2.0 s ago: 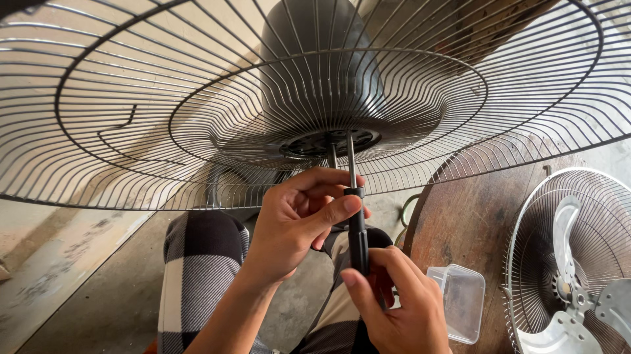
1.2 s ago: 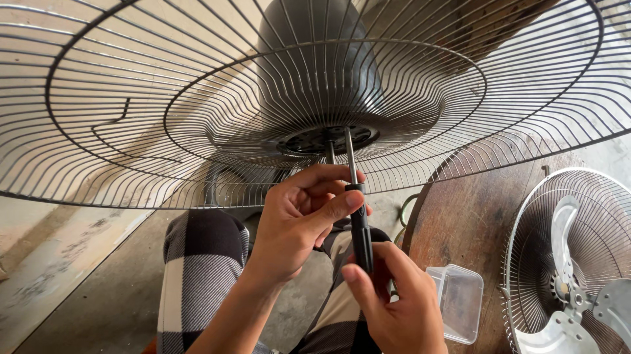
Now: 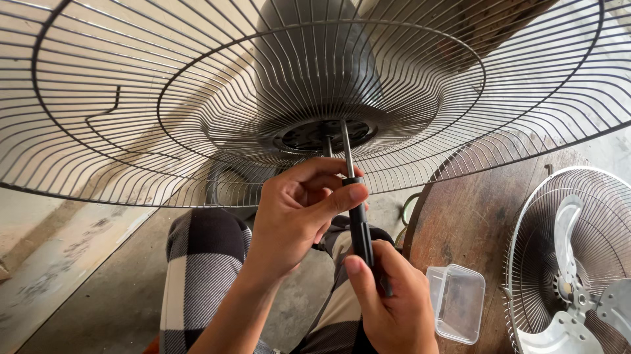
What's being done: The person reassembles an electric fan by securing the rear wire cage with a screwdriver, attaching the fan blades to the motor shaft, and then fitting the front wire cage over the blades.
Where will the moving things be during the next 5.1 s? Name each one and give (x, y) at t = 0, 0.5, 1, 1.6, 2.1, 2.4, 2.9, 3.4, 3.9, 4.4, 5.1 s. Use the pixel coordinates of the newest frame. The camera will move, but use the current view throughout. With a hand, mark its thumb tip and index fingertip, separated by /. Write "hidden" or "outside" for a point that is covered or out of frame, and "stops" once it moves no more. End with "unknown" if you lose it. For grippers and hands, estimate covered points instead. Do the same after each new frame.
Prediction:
black-handled screwdriver: (356, 210) (364, 204) (373, 200) (364, 188) (364, 173) (360, 166) (359, 161) (360, 164) (357, 171) (361, 163) (362, 163)
dark wire fan cage with black hub: (324, 133) (324, 133) (324, 133) (324, 133) (324, 133) (345, 128) (341, 123) (340, 121) (343, 123) (345, 121) (351, 120)
left hand: (355, 191)/(358, 176) (327, 182)/(350, 163) (323, 181)/(347, 166) (326, 186)/(344, 159) (250, 6)/outside outside outside outside outside outside outside
right hand: (351, 258)/(355, 261) (381, 246)/(354, 272) (400, 235)/(387, 276) (362, 216)/(350, 210) (360, 193)/(377, 181) (358, 178)/(350, 183) (368, 171)/(343, 182) (374, 171)/(349, 183) (375, 169)/(338, 186) (378, 157)/(348, 180) (378, 154)/(368, 179)

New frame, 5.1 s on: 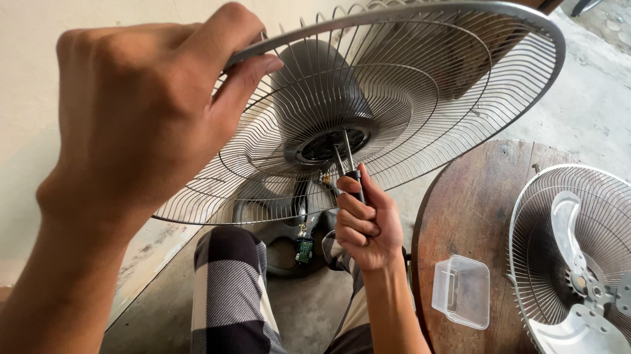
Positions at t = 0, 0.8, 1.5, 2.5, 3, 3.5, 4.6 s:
black-handled screwdriver: (354, 174) (354, 166) (357, 179) (558, 123) (553, 138) (532, 134) (519, 142)
dark wire fan cage with black hub: (332, 143) (333, 145) (333, 148) (334, 162) (333, 165) (327, 158) (327, 164)
left hand: (270, 64)/(233, 53) (278, 76)/(239, 69) (266, 82)/(234, 64) (206, 72)/(184, 55) (172, 68)/(169, 67) (146, 77)/(152, 78) (137, 85)/(142, 85)
right hand: (366, 164)/(361, 186) (360, 166)/(343, 179) (370, 162)/(352, 173) (534, 99)/(543, 116) (529, 112)/(534, 132) (505, 113)/(511, 135) (501, 122)/(507, 134)

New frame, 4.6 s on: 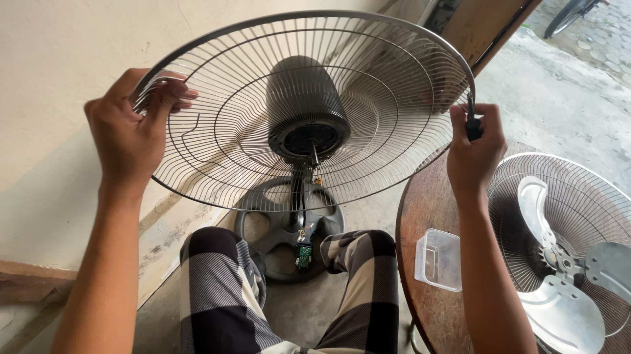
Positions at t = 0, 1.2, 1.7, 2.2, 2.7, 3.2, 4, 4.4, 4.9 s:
black-handled screwdriver: (473, 122) (447, 175) (387, 221) (334, 211) stops
dark wire fan cage with black hub: (310, 137) (313, 149) (317, 155) stops
left hand: (178, 86)/(180, 88) (198, 192)/(198, 186) (254, 218)/(249, 216) (325, 198)/(331, 199) (326, 193)/(331, 192) (324, 190)/(330, 192) (327, 197)/(332, 194) (325, 195)/(327, 198) (329, 197)/(329, 198)
right hand: (455, 107)/(464, 117) (434, 166)/(456, 155) (380, 228)/(385, 216) (330, 217)/(328, 211) (333, 220)/(329, 217) (334, 218)/(329, 215) (336, 207)/(325, 212) (337, 207)/(326, 214) (335, 226)/(333, 231)

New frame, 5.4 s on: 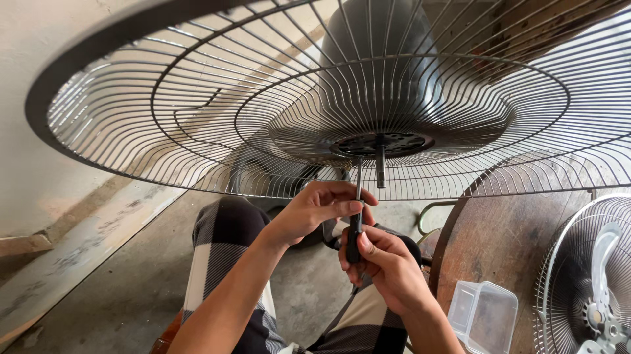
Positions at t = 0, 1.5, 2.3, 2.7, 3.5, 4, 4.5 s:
left hand: (359, 207)/(370, 204) (355, 206)/(360, 196) (361, 209)/(359, 199) (353, 207)/(370, 202) (357, 207)/(360, 197) stops
right hand: (363, 231)/(343, 241) (358, 243)/(343, 246) (349, 252)/(351, 263) (356, 247)/(347, 259) (360, 242)/(342, 257) (353, 244)/(341, 258) (361, 240)/(343, 262)

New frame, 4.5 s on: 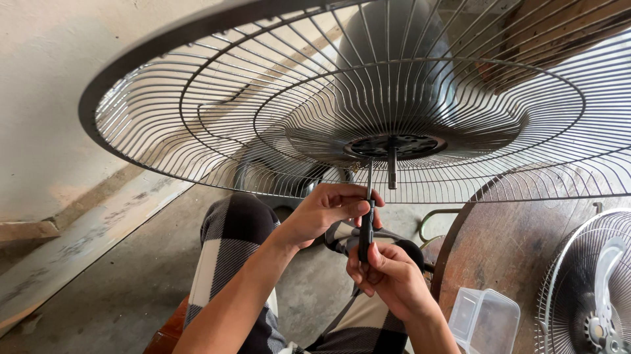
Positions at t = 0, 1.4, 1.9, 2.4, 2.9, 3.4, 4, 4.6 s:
black-handled screwdriver: (368, 216) (366, 220) (370, 218) (370, 218) (359, 221) (358, 215) (527, 248) outside
dark wire fan cage with black hub: (394, 146) (394, 146) (394, 146) (394, 146) (394, 146) (394, 146) (394, 146) (431, 140)
left hand: (367, 205)/(380, 203) (375, 213)/(374, 203) (369, 205)/(381, 201) (371, 205)/(378, 199) (364, 206)/(370, 205) (361, 218)/(369, 207) (375, 186)/(349, 175) outside
right hand: (376, 243)/(355, 264) (369, 244)/(354, 258) (379, 241)/(358, 262) (379, 240)/(357, 264) (359, 244)/(342, 252) (346, 238)/(340, 234) (505, 225)/(492, 234) outside

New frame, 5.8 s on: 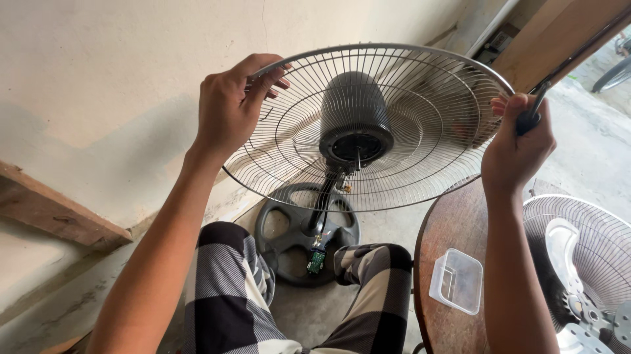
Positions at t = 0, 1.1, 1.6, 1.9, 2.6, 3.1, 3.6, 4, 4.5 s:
black-handled screwdriver: (530, 115) (515, 170) (502, 254) (506, 328) outside outside outside outside outside
left hand: (279, 74)/(284, 64) (243, 131)/(247, 123) (271, 213)/(256, 195) (372, 263)/(374, 253) outside/(486, 350) outside/(494, 352) outside outside outside/(570, 341)
right hand: (520, 96)/(504, 106) (509, 153)/(516, 140) (489, 237)/(484, 237) (490, 321)/(503, 320) outside outside outside outside outside

